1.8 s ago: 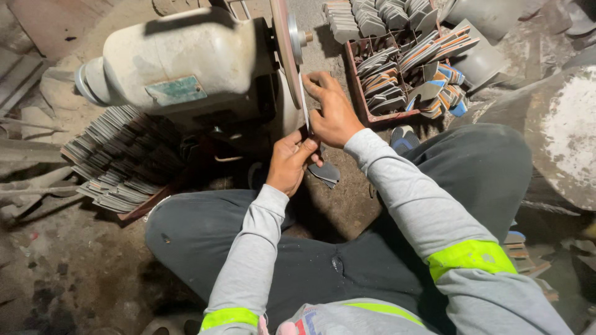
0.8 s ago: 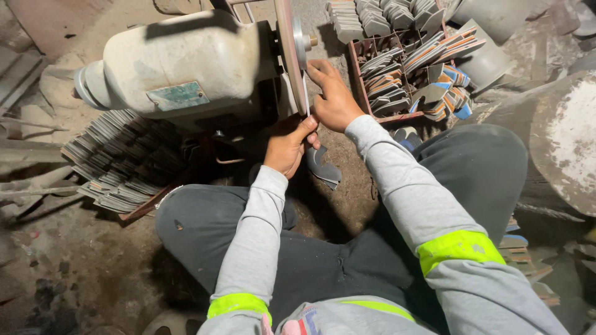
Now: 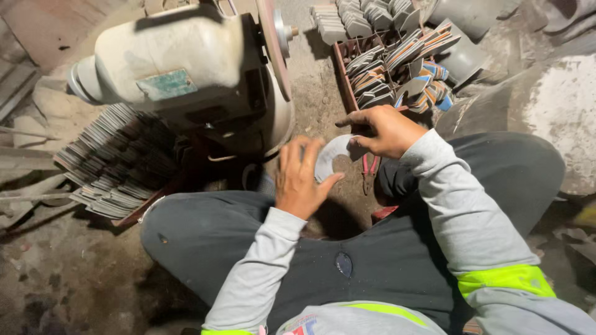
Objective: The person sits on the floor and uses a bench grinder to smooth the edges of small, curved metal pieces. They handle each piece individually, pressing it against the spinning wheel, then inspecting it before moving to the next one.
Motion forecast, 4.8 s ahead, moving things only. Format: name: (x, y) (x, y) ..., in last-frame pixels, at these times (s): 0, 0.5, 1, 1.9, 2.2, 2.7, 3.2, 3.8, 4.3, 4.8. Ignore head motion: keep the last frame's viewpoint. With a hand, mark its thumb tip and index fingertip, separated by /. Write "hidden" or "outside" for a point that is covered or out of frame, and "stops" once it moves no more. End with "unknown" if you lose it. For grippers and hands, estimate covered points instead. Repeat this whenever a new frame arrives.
small curved gray metal piece: (333, 151) (299, 106) (295, 102) (295, 99) (303, 139) (297, 105) (306, 133) (322, 149) (324, 116) (299, 93)
left hand: (337, 181)/(319, 146) (318, 147)/(315, 123) (308, 136)/(305, 116) (310, 137)/(309, 112) (312, 181)/(287, 138) (310, 140)/(308, 114) (319, 177)/(296, 135) (289, 168)/(311, 130) (335, 157)/(319, 142) (309, 123)/(318, 115)
right hand: (355, 142)/(340, 122) (313, 117)/(300, 90) (313, 106)/(293, 77) (310, 101)/(293, 78) (337, 135)/(318, 121) (313, 109)/(297, 83) (332, 134)/(312, 125) (335, 151)/(329, 132) (327, 120)/(332, 107) (311, 91)/(299, 70)

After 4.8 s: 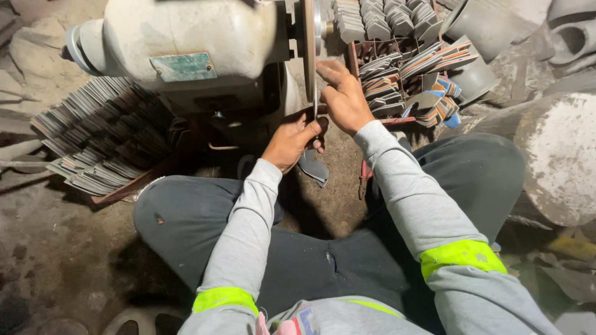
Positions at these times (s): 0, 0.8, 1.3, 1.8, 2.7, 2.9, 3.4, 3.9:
small curved gray metal piece: (316, 91) (356, 136) (348, 197) stops
larger curved dark gray metal piece: (311, 166) (311, 166) (311, 166) (293, 150) (319, 96) (322, 88) (335, 138) (318, 91)
left hand: (321, 122)/(330, 115) (310, 163)/(295, 126) (302, 164)/(287, 138) (304, 170)/(289, 140) (317, 140)/(315, 144) (317, 131)/(319, 122) (314, 174)/(309, 144) (320, 137)/(317, 123)
right hand: (327, 89)/(316, 65) (362, 123)/(361, 108) (310, 175)/(314, 158) (313, 164)/(315, 162) (321, 92)/(312, 71) (322, 86)/(313, 62) (342, 126)/(331, 112) (327, 98)/(314, 72)

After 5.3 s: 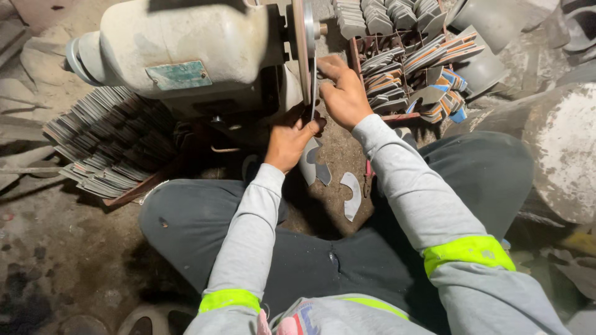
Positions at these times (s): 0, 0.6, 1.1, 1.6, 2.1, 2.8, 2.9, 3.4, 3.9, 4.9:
larger curved dark gray metal piece: (314, 91) (324, 110) (312, 91) (335, 126) (313, 110) (348, 141) (355, 145) (348, 167) (343, 176) (337, 171)
left hand: (316, 125)/(313, 113) (337, 157)/(333, 136) (320, 124)/(319, 113) (321, 171)/(315, 142) (324, 142)/(323, 120) (318, 181)/(323, 151) (329, 188)/(334, 155) (326, 175)/(330, 154) (327, 171)/(328, 168) (332, 179)/(331, 168)
right hand: (326, 85)/(315, 64) (339, 113)/(327, 90) (327, 88)/(313, 61) (357, 135)/(339, 110) (330, 109)/(315, 77) (361, 133)/(354, 121) (367, 134)/(357, 120) (360, 153)/(346, 141) (357, 165)/(340, 150) (353, 164)/(343, 158)

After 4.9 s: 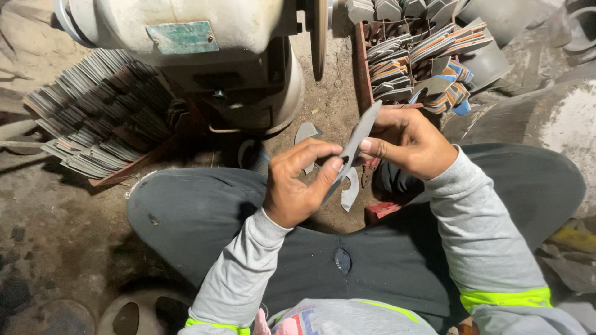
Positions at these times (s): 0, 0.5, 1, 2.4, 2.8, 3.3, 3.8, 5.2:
larger curved dark gray metal piece: (355, 146) (361, 130) (357, 113) (329, 134) (335, 113) (315, 97) (310, 117) (341, 112)
left hand: (340, 162)/(340, 150) (350, 185)/(335, 135) (342, 169)/(333, 136) (360, 173)/(348, 158) (341, 154)/(324, 119) (314, 108)/(319, 96) (317, 154)/(297, 117) (303, 133)/(279, 99)
right hand: (362, 147)/(351, 140) (368, 120)/(362, 114) (362, 94)/(360, 87) (351, 138)/(347, 111) (350, 106)/(346, 83) (327, 81)/(317, 52) (356, 123)/(338, 106) (354, 125)/(351, 114)

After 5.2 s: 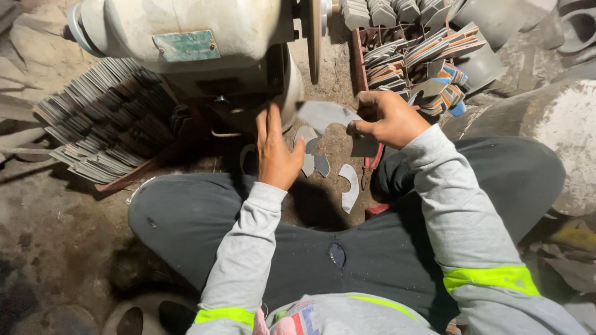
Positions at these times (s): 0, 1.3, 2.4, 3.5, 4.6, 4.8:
larger curved dark gray metal piece: (339, 115) (316, 92) (348, 105) (331, 84) (349, 109) (347, 106)
left hand: (302, 137)/(279, 104) (322, 119)/(325, 101) (343, 136)/(346, 136) (324, 113)/(328, 109) (312, 132)/(312, 132) (300, 125)/(304, 126)
right hand: (351, 127)/(349, 117) (328, 84)/(316, 58) (342, 72)/(340, 68) (327, 52)/(329, 50) (365, 83)/(359, 86) (370, 84)/(360, 90)

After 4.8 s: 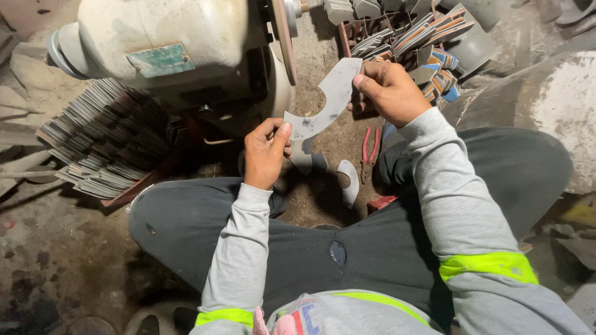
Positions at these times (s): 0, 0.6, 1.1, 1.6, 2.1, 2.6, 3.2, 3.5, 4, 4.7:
larger curved dark gray metal piece: (333, 102) (336, 97) (302, 82) (303, 99) (312, 99) (303, 97) (312, 104) (310, 109) (304, 96) (317, 125)
left hand: (289, 125)/(293, 126) (340, 149)/(306, 109) (308, 119)/(312, 106) (310, 132)/(317, 120) (322, 143)/(317, 122) (303, 114)/(315, 106) (323, 150)/(320, 123) (314, 142)/(322, 118) (306, 120)/(316, 107) (308, 153)/(297, 111)
right hand: (355, 78)/(346, 85) (360, 73)/(351, 73) (317, 88)/(305, 63) (317, 100)/(301, 74) (329, 107)/(314, 91) (315, 92)/(299, 60) (327, 106)/(313, 89) (318, 104)/(305, 80) (319, 90)/(303, 63) (342, 125)/(338, 118)

